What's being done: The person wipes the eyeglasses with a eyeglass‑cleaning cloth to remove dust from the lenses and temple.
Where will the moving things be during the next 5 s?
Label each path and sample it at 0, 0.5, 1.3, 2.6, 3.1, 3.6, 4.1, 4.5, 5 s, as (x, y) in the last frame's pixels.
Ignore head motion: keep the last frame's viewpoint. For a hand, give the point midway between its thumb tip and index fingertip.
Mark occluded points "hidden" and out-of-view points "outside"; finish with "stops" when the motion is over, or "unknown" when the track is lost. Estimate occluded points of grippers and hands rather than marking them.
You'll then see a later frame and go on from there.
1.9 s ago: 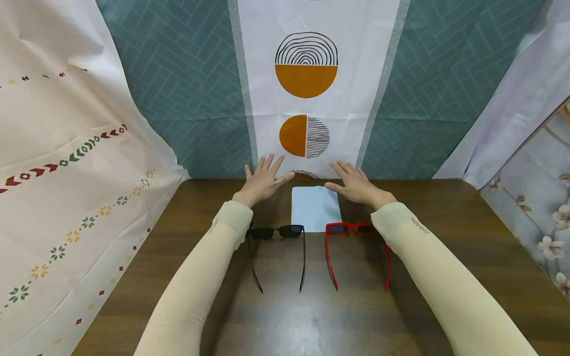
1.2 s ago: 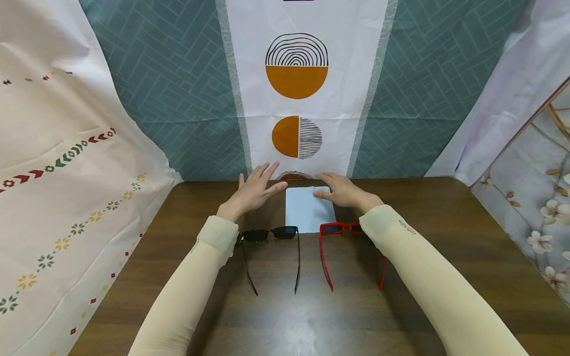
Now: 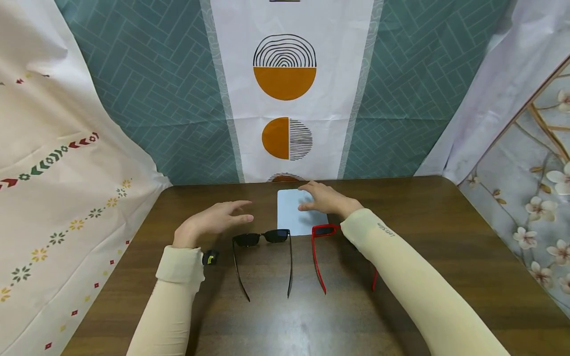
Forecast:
black sunglasses: (262, 237) (262, 237) (262, 237) (265, 235) (269, 232) (270, 229) stops
light blue cleaning cloth: (301, 213) (301, 213) (301, 213) (300, 214) (301, 214) (305, 211) (311, 207) stops
left hand: (249, 210) (239, 223) (232, 244) (235, 239) (238, 233) (243, 226) (242, 221) (243, 219) unknown
right hand: (297, 199) (295, 203) (296, 208) (299, 216) (303, 209) (305, 201) (310, 195) (310, 193) (312, 191)

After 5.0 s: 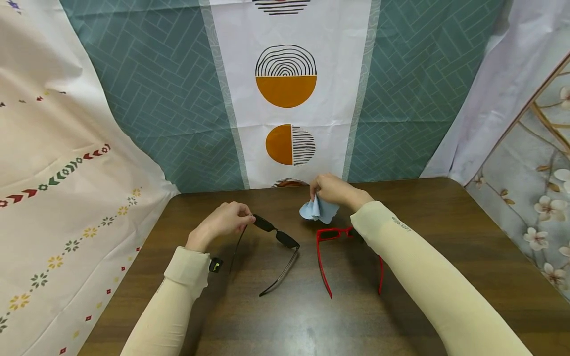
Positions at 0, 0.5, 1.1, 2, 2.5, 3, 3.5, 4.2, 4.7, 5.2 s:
black sunglasses: (274, 231) (274, 231) (276, 230) (278, 230) (279, 230) (279, 225) (282, 218) (289, 211) (291, 212) (300, 214)
light blue cleaning cloth: (319, 210) (318, 210) (318, 203) (320, 202) (318, 201) (316, 202) (316, 198) (323, 195) stops
right hand: (315, 195) (311, 198) (317, 193) (314, 193) (314, 190) (312, 191) (314, 186) (320, 183) stops

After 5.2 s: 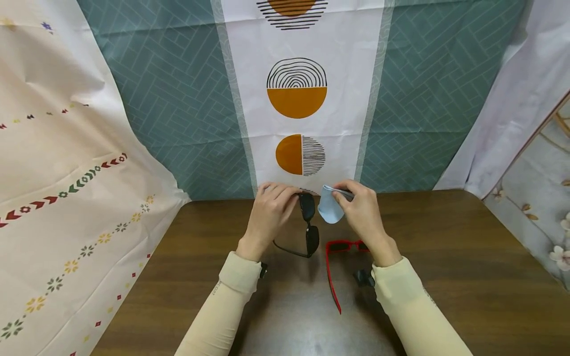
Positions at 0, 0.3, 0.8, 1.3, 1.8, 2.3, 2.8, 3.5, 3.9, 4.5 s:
light blue cleaning cloth: (331, 205) (327, 205) (322, 205) (312, 198) (308, 197) (305, 204) (334, 208) (310, 195) (309, 206) (337, 209)
left hand: (296, 193) (298, 193) (299, 191) (296, 191) (296, 190) (288, 187) (287, 185) (297, 190) (287, 185) (291, 187)
right hand: (330, 192) (324, 192) (311, 197) (304, 199) (301, 201) (304, 212) (325, 193) (307, 201) (308, 213) (331, 192)

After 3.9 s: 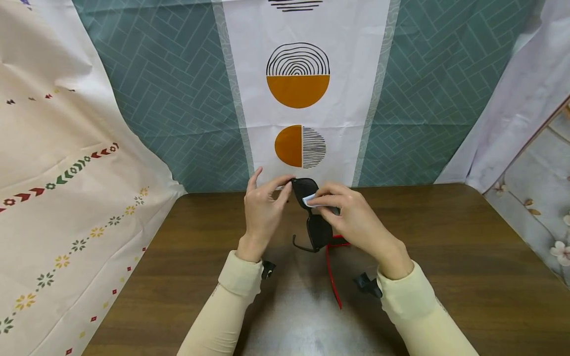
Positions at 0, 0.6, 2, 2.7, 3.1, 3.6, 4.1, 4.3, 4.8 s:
black sunglasses: (312, 213) (313, 213) (310, 215) (321, 221) (323, 223) (318, 215) (312, 211) (313, 209) (313, 205)
light blue cleaning cloth: (311, 201) (340, 204) (316, 205) (333, 204) (314, 192) (310, 203) (323, 214) (342, 219) (335, 211)
left hand: (288, 179) (292, 181) (289, 182) (300, 188) (304, 191) (294, 186) (288, 181) (287, 181) (284, 179)
right hand: (310, 209) (334, 186) (314, 209) (328, 189) (312, 197) (310, 211) (320, 215) (329, 205) (325, 203)

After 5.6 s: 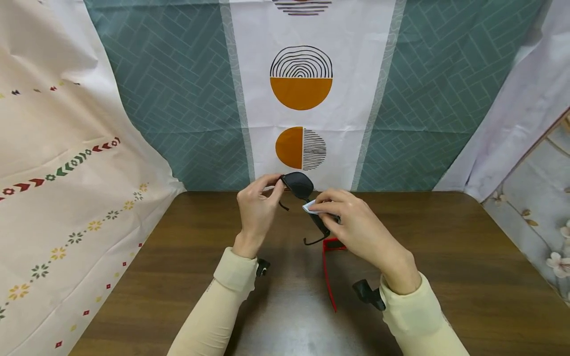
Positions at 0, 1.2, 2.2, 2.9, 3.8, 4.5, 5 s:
black sunglasses: (309, 202) (304, 201) (301, 197) (306, 204) (300, 197) stops
light blue cleaning cloth: (312, 208) (346, 210) (343, 232) (315, 205) (340, 227) (340, 235) (340, 240)
right hand: (313, 213) (338, 196) (330, 224) (317, 208) (332, 214) (331, 222) (330, 225)

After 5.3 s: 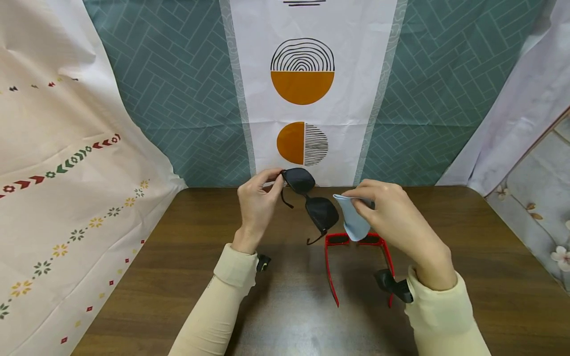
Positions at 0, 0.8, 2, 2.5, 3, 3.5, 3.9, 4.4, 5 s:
black sunglasses: (308, 197) (311, 207) (303, 183) (299, 176) (300, 174) (300, 166) (311, 165) (320, 190) (313, 209)
light blue cleaning cloth: (354, 218) (312, 202) (343, 201) (339, 197) (333, 193) (330, 186) (338, 185) (345, 192) (337, 196)
left hand: (280, 173) (287, 177) (271, 171) (267, 173) (266, 173) (268, 169) (276, 172) (304, 194) (313, 211)
right hand: (344, 200) (312, 205) (345, 184) (348, 184) (341, 185) (340, 177) (342, 172) (345, 179) (336, 186)

